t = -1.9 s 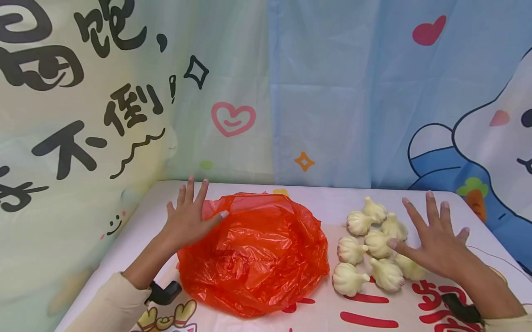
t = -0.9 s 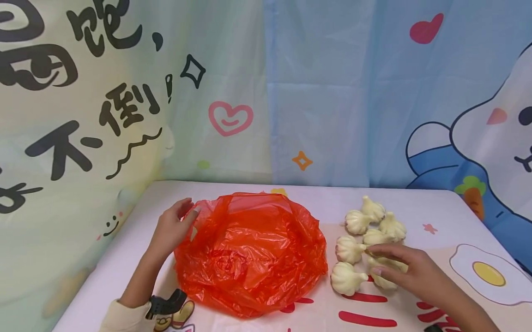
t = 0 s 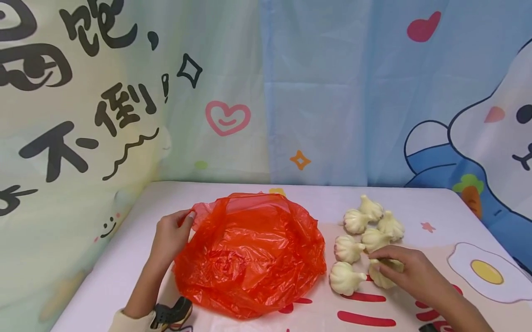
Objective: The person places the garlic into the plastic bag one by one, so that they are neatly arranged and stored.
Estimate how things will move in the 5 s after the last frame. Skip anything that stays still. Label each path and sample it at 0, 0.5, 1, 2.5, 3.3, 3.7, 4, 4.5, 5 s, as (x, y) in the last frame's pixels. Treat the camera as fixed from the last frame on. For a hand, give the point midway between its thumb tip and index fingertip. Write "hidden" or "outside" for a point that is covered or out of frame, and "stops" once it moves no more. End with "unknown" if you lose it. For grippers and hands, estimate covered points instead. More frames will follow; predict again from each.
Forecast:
white garlic bulb: (382, 273) (385, 261) (370, 242) (289, 226) (260, 224) (257, 227) (255, 226) (254, 223) (255, 213)
right hand: (374, 259) (384, 244) (378, 226) (300, 210) (268, 205) (261, 210) (260, 210) (261, 205) (267, 199)

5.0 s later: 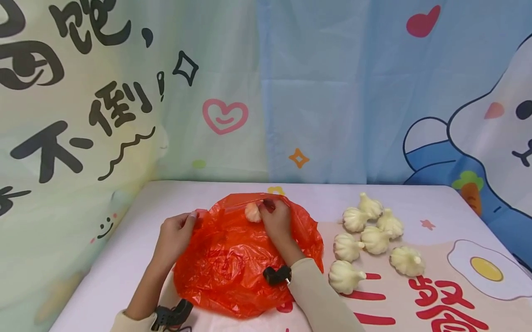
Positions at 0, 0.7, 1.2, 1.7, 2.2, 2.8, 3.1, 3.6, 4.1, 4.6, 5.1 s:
right hand: (266, 198) (263, 201) (262, 201) (267, 198) (265, 203) (275, 221) (288, 228) (318, 242) (343, 251) (359, 254) (355, 265)

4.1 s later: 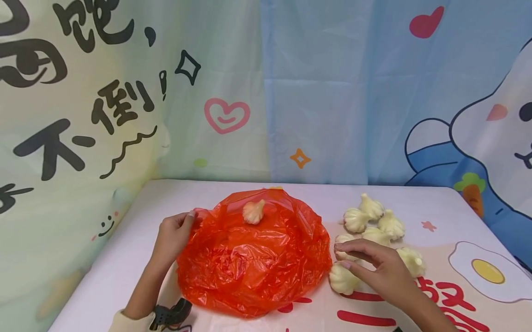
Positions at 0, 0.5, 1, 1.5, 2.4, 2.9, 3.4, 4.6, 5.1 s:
white garlic bulb: (343, 279) (343, 279) (343, 279) (344, 281) (344, 282) (346, 283) (343, 282) (330, 270) (310, 248)
right hand: (344, 252) (360, 255) (355, 266) (349, 270) (349, 269) (351, 268) (350, 265) (337, 246) (317, 225)

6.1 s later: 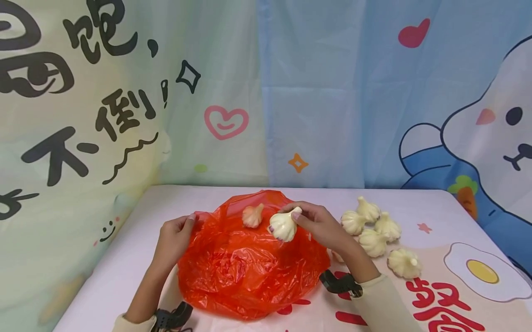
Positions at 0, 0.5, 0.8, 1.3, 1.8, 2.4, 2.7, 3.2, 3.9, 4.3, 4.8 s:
white garlic bulb: (283, 226) (269, 219) (265, 217) (261, 231) (269, 227) (271, 219) (269, 216) (268, 218) (267, 216) (262, 216) (262, 215)
right hand: (292, 212) (279, 205) (276, 203) (271, 219) (277, 215) (281, 211) (281, 208) (276, 213) (278, 206) stops

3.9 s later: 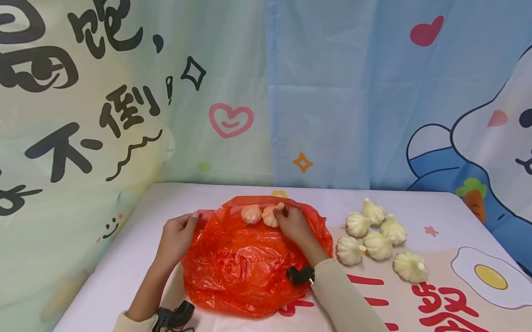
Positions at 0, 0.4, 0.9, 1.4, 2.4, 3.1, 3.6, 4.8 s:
right hand: (281, 206) (278, 207) (278, 206) (281, 210) (285, 217) (315, 240) (345, 244) (358, 236)

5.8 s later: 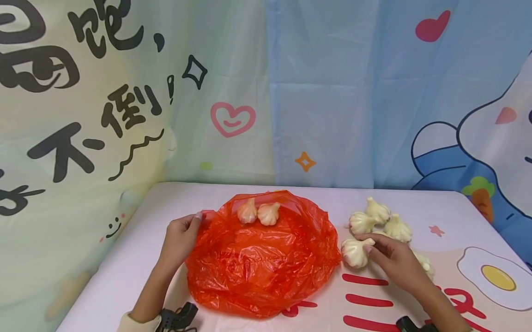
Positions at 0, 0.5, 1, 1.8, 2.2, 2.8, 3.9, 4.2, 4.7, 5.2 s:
white garlic bulb: (356, 253) (360, 245) (355, 240) (336, 228) (329, 224) (317, 216) (282, 218) (280, 222) stops
right hand: (364, 238) (370, 232) (364, 227) (348, 214) (340, 210) (329, 203) (291, 204) (287, 209) (290, 208) (291, 209)

